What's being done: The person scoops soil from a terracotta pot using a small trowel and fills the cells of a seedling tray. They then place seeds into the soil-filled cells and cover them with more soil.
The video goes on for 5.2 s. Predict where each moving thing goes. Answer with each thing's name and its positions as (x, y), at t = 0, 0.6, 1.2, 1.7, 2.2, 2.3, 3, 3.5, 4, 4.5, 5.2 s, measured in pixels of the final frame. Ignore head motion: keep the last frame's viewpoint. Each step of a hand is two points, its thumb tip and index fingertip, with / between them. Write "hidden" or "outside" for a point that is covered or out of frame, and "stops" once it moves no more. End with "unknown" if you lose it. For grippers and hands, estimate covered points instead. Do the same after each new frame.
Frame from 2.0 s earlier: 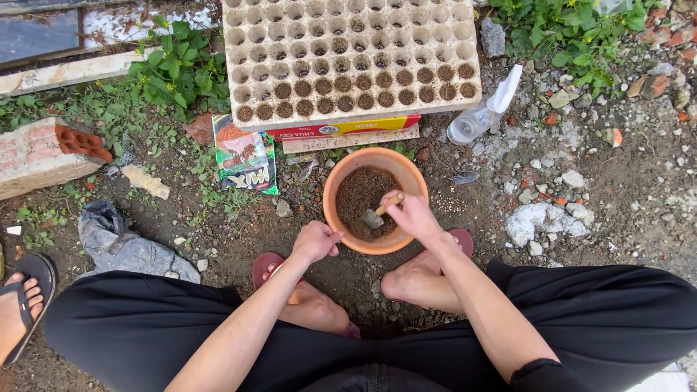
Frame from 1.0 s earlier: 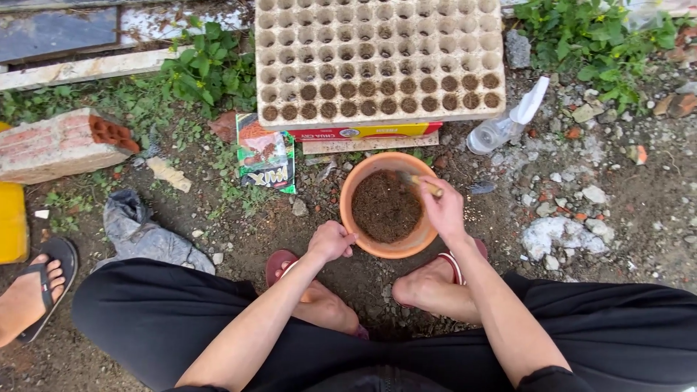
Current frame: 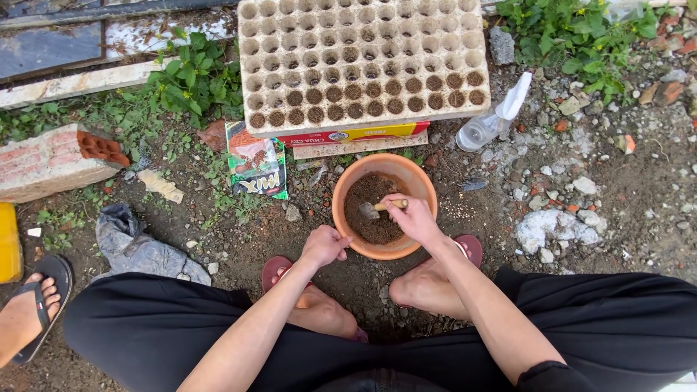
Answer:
right hand: (388, 204)/(382, 203) (384, 207)/(379, 205) (390, 200)/(385, 203) (384, 205)/(377, 201) (390, 206)/(384, 208) (392, 204)/(385, 206) (396, 200)/(389, 203) (393, 200)/(385, 205) (383, 211)/(377, 215) (396, 202)/(387, 206) (410, 198)/(401, 204)

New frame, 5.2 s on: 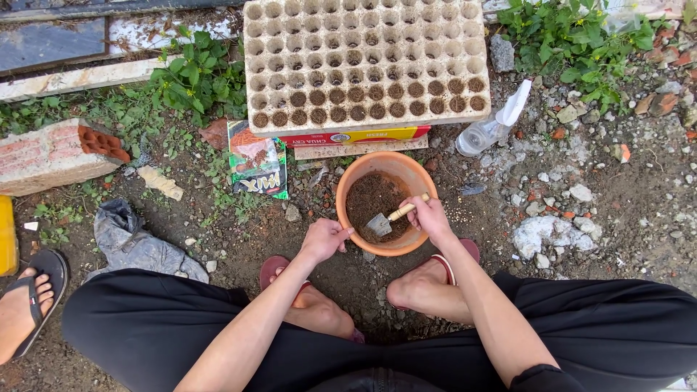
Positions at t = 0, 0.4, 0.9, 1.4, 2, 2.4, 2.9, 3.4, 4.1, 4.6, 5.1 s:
small trowel with wooden handle: (393, 216) (395, 213) (397, 208) (420, 191) (381, 226) (380, 234) (381, 232) (378, 231) (378, 230) (393, 218) (355, 120)
left hand: (351, 234)/(348, 243) (352, 234)/(349, 242) (352, 237)/(349, 245) (343, 239)/(341, 252) (225, 366)/(213, 346) (202, 338)/(203, 325) (227, 340)/(230, 328) (214, 148)/(208, 141) (253, 191)/(247, 180) (258, 190)/(255, 189) (234, 126)/(226, 112)
right hand: (413, 201)/(404, 206) (415, 197)/(406, 203) (420, 194)/(409, 198) (449, 183)/(436, 185) (385, 225)/(378, 224) (394, 225)/(383, 230) (397, 223)/(385, 226) (398, 221)/(385, 224) (394, 222)/(387, 224) (418, 207)/(406, 207) (390, 118)/(377, 116)

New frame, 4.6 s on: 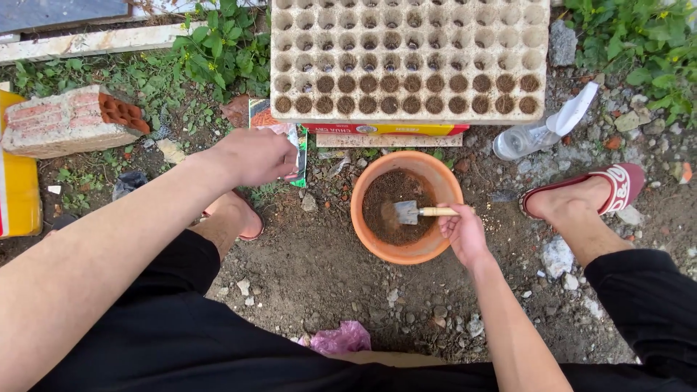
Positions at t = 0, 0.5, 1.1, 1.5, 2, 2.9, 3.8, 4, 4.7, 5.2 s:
small trowel with wooden handle: (424, 211) (397, 103) (329, 76) (307, 64) (275, 70) (294, 72) (322, 49) (308, 41) outside (300, 69)
left hand: (289, 170)/(286, 169) (269, 102)/(262, 86) (248, 88)/(252, 70) (259, 96)/(271, 75) (263, 103)/(266, 82) (264, 105)/(273, 92) (260, 99)/(259, 91) (259, 95)/(254, 86) (202, 15)/outside (217, 76)/(216, 45)
right hand: (452, 202)/(438, 202) (437, 104)/(421, 100) (355, 71)/(346, 67) (323, 68)/(316, 59) (288, 79)/(278, 70) (307, 83)/(291, 72) (352, 35)/(342, 38) (343, 49)/(334, 49) (323, 0)/outside (294, 82)/(298, 76)

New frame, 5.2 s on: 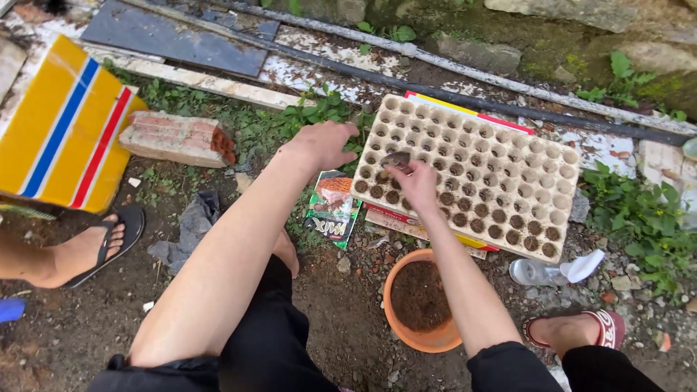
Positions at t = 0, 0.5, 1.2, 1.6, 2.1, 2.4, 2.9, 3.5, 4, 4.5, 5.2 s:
left hand: (349, 155)/(354, 134) (347, 165)/(349, 147) (342, 177)/(343, 159) (343, 179)/(338, 165) (347, 181)/(339, 172) (347, 181)/(338, 170) (348, 183)/(341, 171) (344, 185)/(337, 175) (343, 185)/(336, 181) (344, 188)/(338, 179) (341, 182)/(338, 179)
right hand: (387, 171)/(391, 167) (390, 174)/(396, 175) (383, 175)/(393, 182) (383, 171)/(396, 183) (383, 168)/(391, 172) (382, 172)/(392, 176) (383, 174)/(392, 173) (387, 172)/(395, 172) (385, 174)/(398, 176) stops

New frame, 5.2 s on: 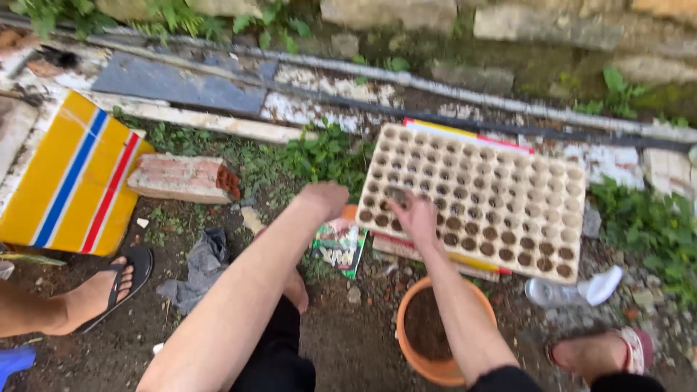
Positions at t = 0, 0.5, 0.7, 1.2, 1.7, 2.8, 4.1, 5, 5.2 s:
small trowel with wooden handle: (396, 197) (396, 198) (396, 195) (396, 194) (397, 193) (403, 192) (514, 147) (440, 144) (429, 168)
left hand: (338, 213)/(335, 209) (339, 211)/(334, 212) (336, 214)/(332, 212) (339, 220)/(335, 212) (334, 216)/(333, 210) (331, 220)/(329, 208) (466, 172)/(467, 158) (435, 182)/(439, 168) (433, 174)/(422, 165)
right hand: (386, 202)/(400, 200) (387, 204)/(399, 207) (385, 200)/(399, 206) (385, 199)/(398, 199) (389, 198)/(402, 197) (395, 195)/(406, 192) (485, 159)/(507, 162) (494, 272)/(485, 276) (492, 281)/(489, 279)

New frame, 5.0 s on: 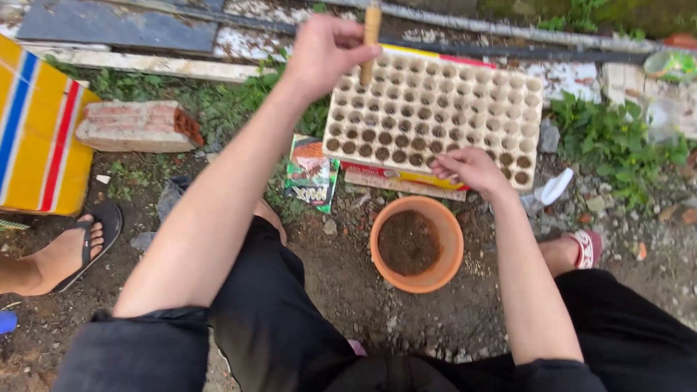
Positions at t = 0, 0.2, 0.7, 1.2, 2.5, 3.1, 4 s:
small trowel with wooden handle: (372, 9) (369, 45) (364, 23) (306, 12) (309, 13) (316, 2) (332, 37)
left hand: (372, 54)/(375, 38) (372, 50)/(362, 44) (371, 42)/(365, 30) (299, 53)/(303, 55) (314, 50)/(314, 48) (321, 50)/(321, 44) (334, 80)/(327, 77)
right hand: (442, 159)/(436, 166) (443, 172)/(441, 171) (351, 200)/(352, 199) (277, 151)/(278, 153) (308, 149)/(302, 150) (337, 116)/(344, 121) (324, 199)/(325, 211)

